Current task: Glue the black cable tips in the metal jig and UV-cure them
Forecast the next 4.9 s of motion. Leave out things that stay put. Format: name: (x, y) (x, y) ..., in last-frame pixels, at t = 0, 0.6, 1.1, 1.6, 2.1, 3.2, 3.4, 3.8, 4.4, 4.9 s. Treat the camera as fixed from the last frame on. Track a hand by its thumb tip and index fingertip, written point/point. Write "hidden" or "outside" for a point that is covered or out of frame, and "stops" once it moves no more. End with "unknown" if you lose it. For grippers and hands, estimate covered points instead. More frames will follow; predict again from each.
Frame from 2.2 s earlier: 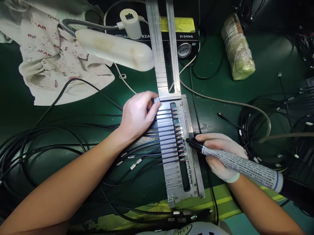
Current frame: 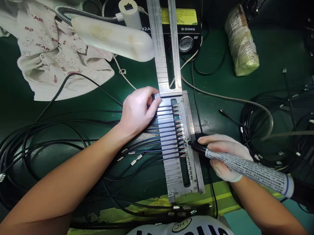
glue dispenser syringe pen: (253, 171) (251, 169) (255, 175) (254, 174) (255, 175) (253, 173) (253, 174) (257, 182) (259, 182) (259, 182)
right hand: (205, 160)/(208, 149) (204, 158)/(208, 146) (208, 163)/(211, 150) (207, 162)/(208, 151) (208, 162)/(209, 153) (207, 161)/(208, 151) (206, 162)/(208, 151) (211, 170)/(209, 161) stops

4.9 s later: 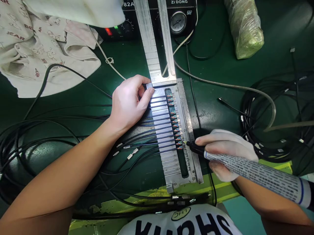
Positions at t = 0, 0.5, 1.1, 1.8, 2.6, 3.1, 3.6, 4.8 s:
glue dispenser syringe pen: (259, 173) (259, 171) (256, 169) (253, 166) outside (260, 199) stops
right hand: (205, 161)/(203, 153) (205, 159)/(204, 151) (206, 159)/(204, 150) (205, 154)/(203, 146) (229, 198)/(228, 181) (204, 173)/(207, 162) (205, 174)/(206, 163) (206, 174)/(206, 165)

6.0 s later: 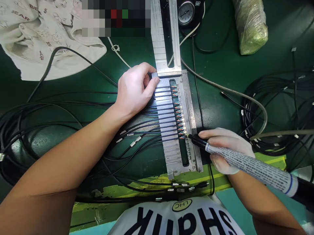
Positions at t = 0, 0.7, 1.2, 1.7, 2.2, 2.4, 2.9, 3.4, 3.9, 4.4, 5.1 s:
glue dispenser syringe pen: (255, 168) (257, 171) (258, 172) (259, 173) (261, 175) (268, 181) (262, 177) (264, 179) (265, 177) (262, 175) (266, 178)
right hand: (206, 154)/(209, 143) (209, 155)/(209, 145) (209, 155)/(210, 147) (208, 156)/(210, 149) (212, 159)/(212, 150) (217, 163)/(214, 154) (212, 159)/(211, 152) (213, 161)/(211, 153) (215, 160)/(211, 151) (212, 158)/(211, 150) (214, 160)/(212, 153)

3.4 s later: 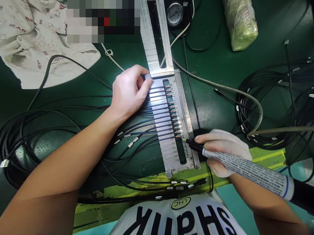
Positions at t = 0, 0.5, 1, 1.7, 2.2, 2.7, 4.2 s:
glue dispenser syringe pen: (253, 172) (253, 170) (250, 167) (253, 170) (252, 169) (255, 173) outside
plastic-wrapped holder bottle: (241, 22) (241, 22) (241, 22) (241, 22) (241, 22) (241, 22) (310, 47)
left hand: (153, 80)/(150, 77) (152, 80)/(148, 77) (151, 80)/(147, 77) (153, 81)/(148, 77) (152, 82)/(149, 78) (151, 82)/(149, 78) (233, 106)/(256, 97)
right hand: (205, 157)/(203, 150) (206, 155)/(202, 147) (204, 154)/(202, 146) (206, 156)/(203, 149) (205, 154)/(203, 147) (205, 157)/(203, 149) outside

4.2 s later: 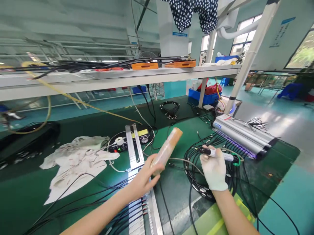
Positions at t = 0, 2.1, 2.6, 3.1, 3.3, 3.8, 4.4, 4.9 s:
glue dispenser syringe pen: (220, 155) (169, 175) (159, 155) hidden hidden hidden hidden hidden
plastic-wrapped holder bottle: (167, 150) hidden (150, 202) (166, 139) (164, 142) (166, 138) stops
hinged metal jig: (142, 202) (142, 202) (142, 202) (142, 202) (142, 202) (123, 221) (154, 200) (153, 201)
bundle of black cables: (78, 209) (78, 209) (78, 209) (78, 209) (78, 209) (78, 209) outside outside
right hand: (217, 149)/(210, 148) (165, 167)/(152, 174) (146, 207)/(143, 194) (159, 140)/(162, 136) (144, 136)/(146, 130) (112, 119)/(120, 119) outside outside/(160, 217)

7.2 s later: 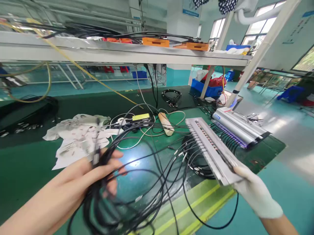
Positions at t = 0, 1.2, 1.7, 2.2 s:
hinged metal jig: (212, 148) (195, 112) stops
bundle of black cables: (129, 186) (170, 120) (171, 123) (163, 127)
left hand: (117, 164)/(118, 159) (166, 118)/(168, 115) (164, 127)/(165, 125) (160, 136)/(160, 135)
right hand: (233, 165)/(224, 153) (200, 118)/(199, 119) unknown

